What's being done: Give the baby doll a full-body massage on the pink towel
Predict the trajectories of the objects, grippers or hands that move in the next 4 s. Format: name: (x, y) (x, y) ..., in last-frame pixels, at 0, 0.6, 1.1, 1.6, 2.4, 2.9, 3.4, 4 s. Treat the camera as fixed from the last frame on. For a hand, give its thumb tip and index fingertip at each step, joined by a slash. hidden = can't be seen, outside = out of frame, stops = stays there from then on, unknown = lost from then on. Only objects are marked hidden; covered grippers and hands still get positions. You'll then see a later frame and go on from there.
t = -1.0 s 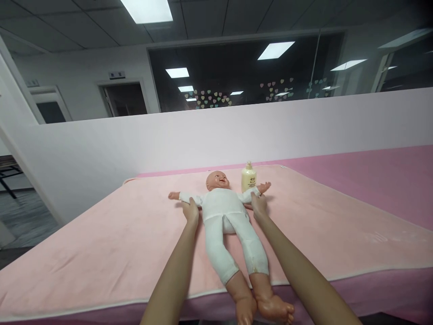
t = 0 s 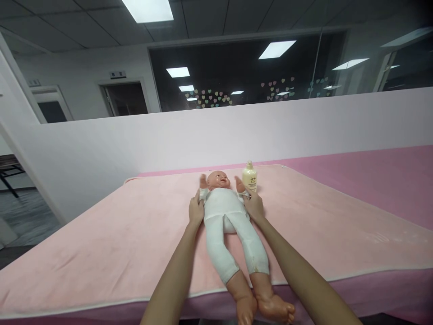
right hand: (245, 196)/(244, 188) (241, 195)/(239, 189) (239, 191)/(238, 193) (245, 199)/(240, 191) (243, 197)/(240, 188) (246, 199)/(242, 194) (240, 194)/(239, 195) (248, 199)/(244, 194)

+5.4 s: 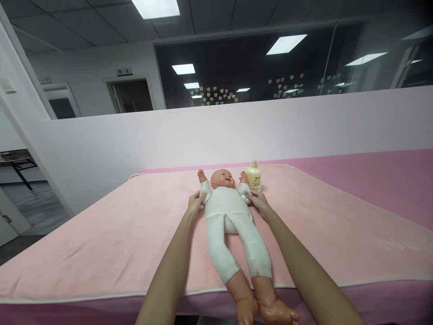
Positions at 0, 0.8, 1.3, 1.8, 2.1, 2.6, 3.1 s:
left hand: (208, 195)/(207, 193) (208, 193)/(207, 200) (204, 202)/(206, 197) (207, 193)/(205, 201) (207, 199)/(207, 195) stops

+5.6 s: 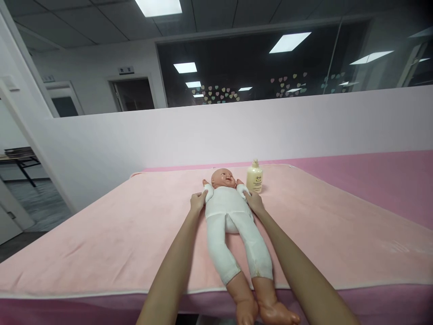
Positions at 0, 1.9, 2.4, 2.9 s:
left hand: (208, 191)/(207, 198) (206, 204)/(204, 199) unknown
right hand: (245, 192)/(243, 196) (250, 199)/(248, 197) (243, 191)/(243, 196) (241, 191)/(244, 197)

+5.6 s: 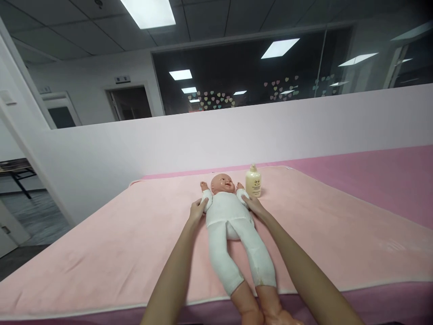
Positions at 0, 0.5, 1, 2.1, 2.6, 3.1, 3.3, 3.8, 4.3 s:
right hand: (241, 197)/(240, 198) (248, 204)/(245, 202) (243, 197)/(243, 199) (246, 199)/(244, 199) (246, 203)/(244, 198) unknown

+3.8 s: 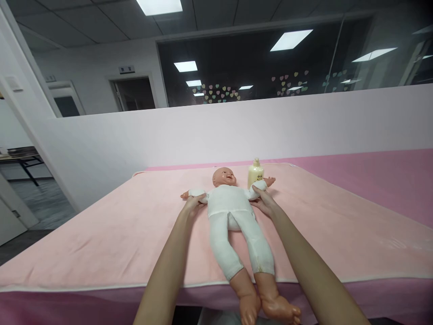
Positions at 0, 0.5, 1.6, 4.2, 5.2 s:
left hand: (207, 194)/(202, 192) (203, 195)/(198, 191) (198, 190)/(196, 190) (191, 191)/(184, 192) (184, 190)/(182, 191)
right hand: (253, 187)/(254, 185) (257, 188)/(256, 188) (262, 188)/(259, 187) (266, 188)/(270, 185) (270, 187)/(271, 185)

